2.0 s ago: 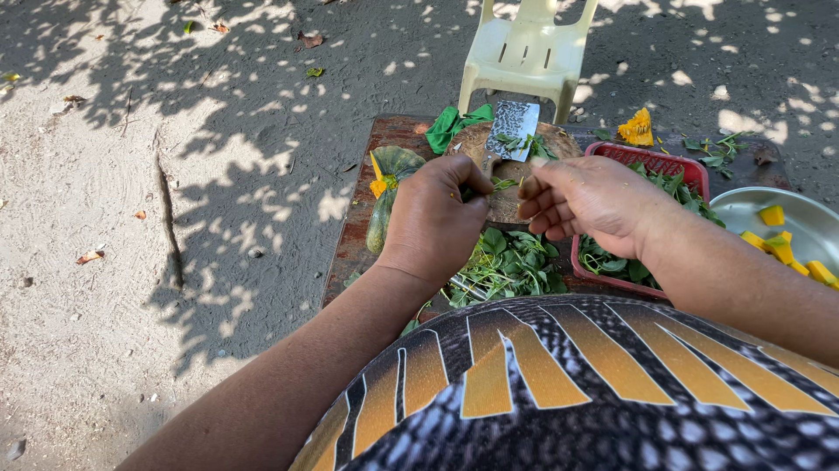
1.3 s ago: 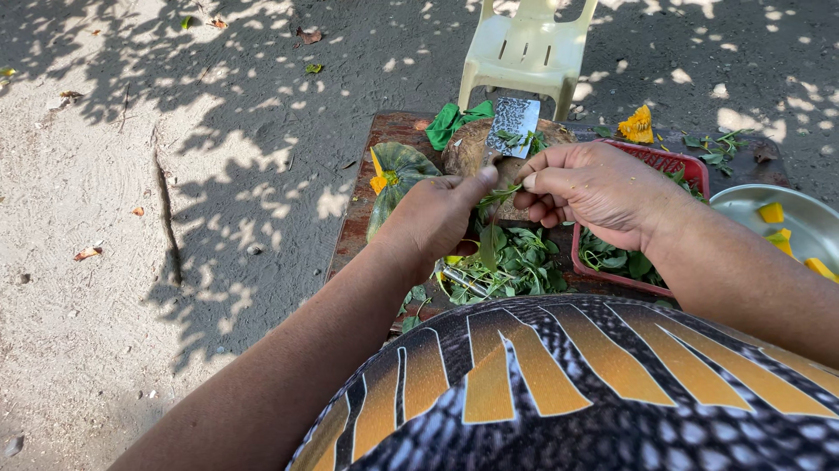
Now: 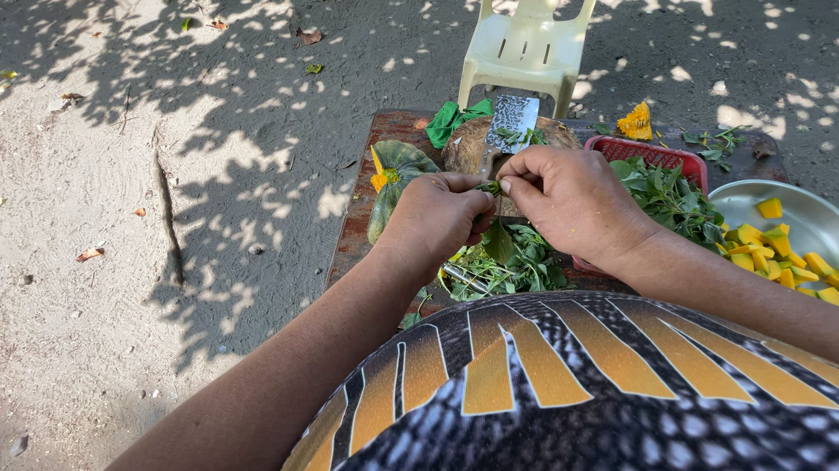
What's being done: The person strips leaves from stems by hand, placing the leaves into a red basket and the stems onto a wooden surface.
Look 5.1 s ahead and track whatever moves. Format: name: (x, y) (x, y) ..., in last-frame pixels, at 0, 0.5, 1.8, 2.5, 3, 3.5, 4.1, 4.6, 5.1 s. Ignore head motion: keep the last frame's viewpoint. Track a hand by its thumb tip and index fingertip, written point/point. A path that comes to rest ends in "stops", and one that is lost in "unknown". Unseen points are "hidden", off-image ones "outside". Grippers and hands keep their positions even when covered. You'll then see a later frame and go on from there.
leafy green sprig: (493, 209) (476, 195) (487, 195) (486, 192) (493, 193) (493, 195) (491, 201) (616, 182) (622, 196)
left hand: (489, 201)/(497, 197) (476, 199)/(478, 205) (488, 202)/(492, 195) (486, 197)/(486, 194) (494, 207)/(495, 200) (490, 207)/(491, 200) (487, 205)/(489, 204) (490, 216)/(497, 205) (461, 235)/(468, 226)
right hand: (505, 185)/(505, 181) (530, 176)/(536, 185) (501, 196)/(503, 191) (506, 194)/(511, 191) (526, 186)/(534, 189) (522, 182)/(515, 169) (543, 169)/(525, 170) (660, 178)/(657, 177) (555, 248)/(548, 248)

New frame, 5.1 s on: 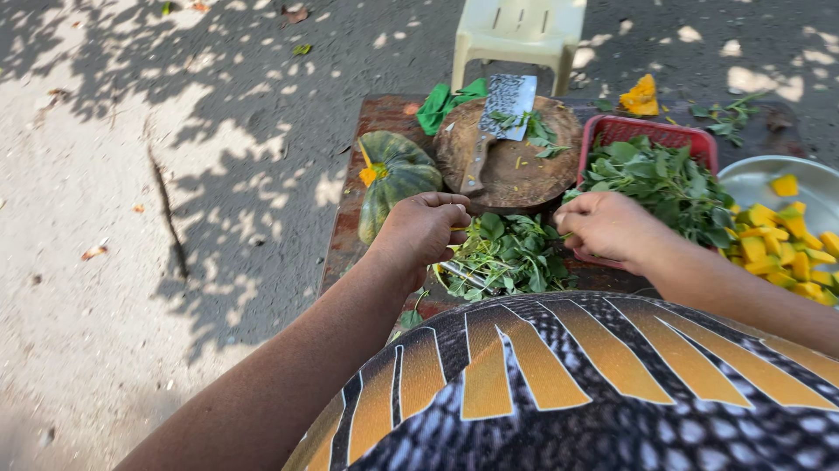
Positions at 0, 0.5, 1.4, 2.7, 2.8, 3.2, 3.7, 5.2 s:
bunch of broad-leaved green sprigs: hidden hidden hidden (472, 197) (470, 192) (439, 198) (456, 190) (470, 182)
left hand: (462, 218)/(469, 208) (427, 246)/(433, 241) (426, 253)/(429, 251) (496, 176)/(489, 184) (487, 181)/(481, 192) (453, 185)/(450, 192) (461, 170)/(464, 170) (488, 190)/(483, 184)
right hand: (561, 223)/(554, 224) (512, 264)/(518, 261) (488, 247)/(488, 242) (531, 190)/(531, 195) (527, 185)/(529, 197) (531, 169)/(533, 180) (495, 180)/(507, 176) (519, 153)/(515, 163)

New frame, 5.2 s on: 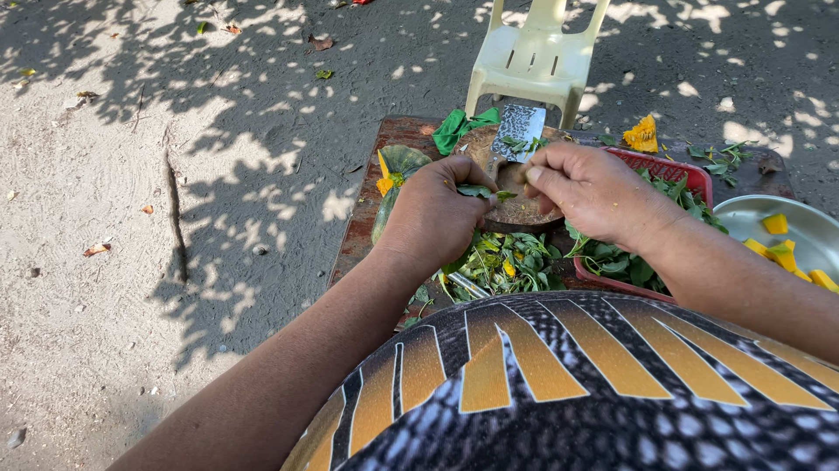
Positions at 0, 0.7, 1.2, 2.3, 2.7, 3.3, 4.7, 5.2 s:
bunch of broad-leaved green sprigs: (480, 195) (486, 196) (505, 229) (491, 230) (500, 216) (498, 208) (504, 226) (504, 245)
left hand: (496, 203)/(492, 198) (497, 210)/(497, 195) (527, 193)/(509, 204) (499, 209)/(498, 201) (494, 205)/(492, 202) (494, 196)/(498, 205) (476, 196)/(482, 213) (508, 193)/(510, 213)
right hand: (527, 173)/(522, 182) (530, 186)/(540, 191) (529, 184)/(525, 199) (513, 194)/(509, 183) (525, 186)/(537, 187) (509, 194)/(513, 195) (536, 171)/(522, 172) (521, 188)/(517, 195)

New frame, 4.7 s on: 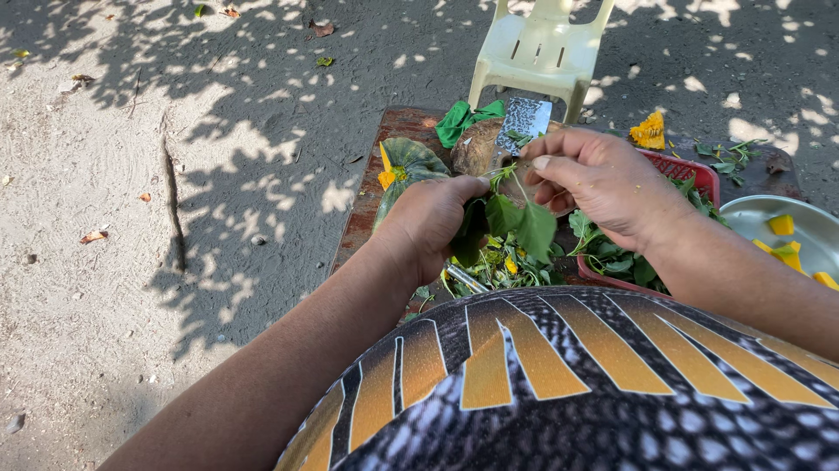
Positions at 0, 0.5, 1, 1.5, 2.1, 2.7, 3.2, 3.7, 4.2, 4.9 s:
bunch of broad-leaved green sprigs: (509, 216) (511, 234) (509, 238) (491, 228) (495, 226) (631, 170) (637, 194) stops
left hand: (480, 186)/(485, 204) (512, 183)/(514, 204) (501, 213)/(501, 211) (489, 206)/(488, 212) (490, 205)/(490, 216) (473, 203)/(482, 199) (425, 219)/(434, 213) (403, 248)/(410, 247) (367, 277)/(372, 266) (456, 270)/(449, 260)
right hand: (541, 162)/(527, 163) (525, 179)/(521, 186) (504, 200)/(521, 204) (526, 198)/(526, 191) (525, 180)/(520, 196) (676, 184)/(672, 188) (508, 277)/(513, 266) (504, 262)/(510, 248) (528, 250)/(542, 238) (544, 264)/(560, 265)

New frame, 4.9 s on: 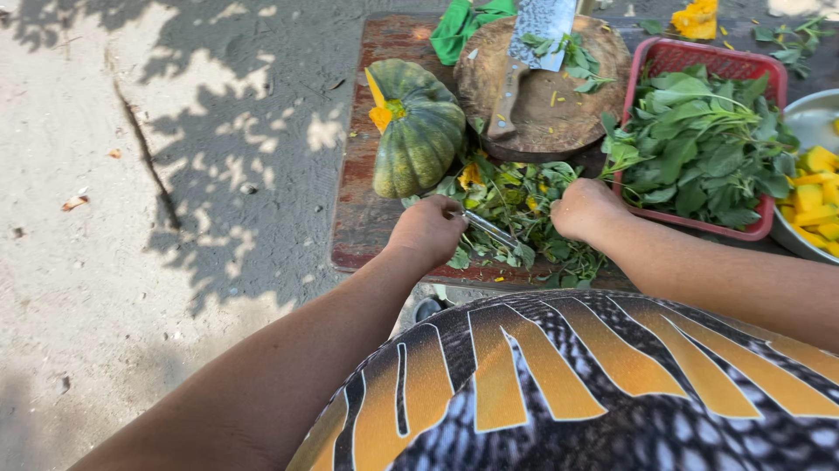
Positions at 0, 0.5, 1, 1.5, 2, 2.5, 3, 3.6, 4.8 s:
left hand: (463, 221)/(455, 212) (544, 175)/(538, 110) (540, 144)/(540, 153) (530, 147)/(531, 150) (535, 149)/(542, 135) (549, 152)/(552, 152) (539, 159)/(535, 157) (535, 150)/(535, 153) (519, 168)/(523, 167)
right hand: (554, 205)/(571, 205) (558, 163)/(557, 157) (567, 144)/(565, 137) (557, 137)/(554, 139) (570, 124)/(558, 146) (568, 127)/(561, 139) (554, 142)/(554, 138) (577, 142)/(583, 146) (549, 217)/(554, 222)

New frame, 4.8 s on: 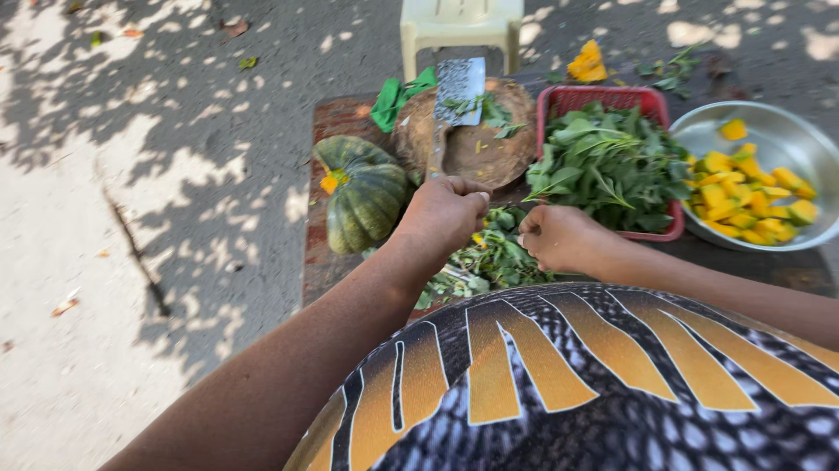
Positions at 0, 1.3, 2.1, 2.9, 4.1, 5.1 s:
small cluster of green leaves: hidden (505, 198) (483, 241) hidden hidden hidden
thin sprig with small leaves: hidden hidden hidden hidden (495, 202) (479, 195)
left hand: (485, 201)/(490, 199) (508, 199)/(505, 202) (482, 231)/(485, 232) (452, 223)/(461, 217) (483, 231)/(479, 232) (472, 220)/(468, 213)
right hand: (523, 241)/(529, 245) (508, 210)/(509, 220) (520, 213)/(511, 224) (568, 209)/(563, 212) (519, 180)/(522, 192) (493, 192)/(481, 189)

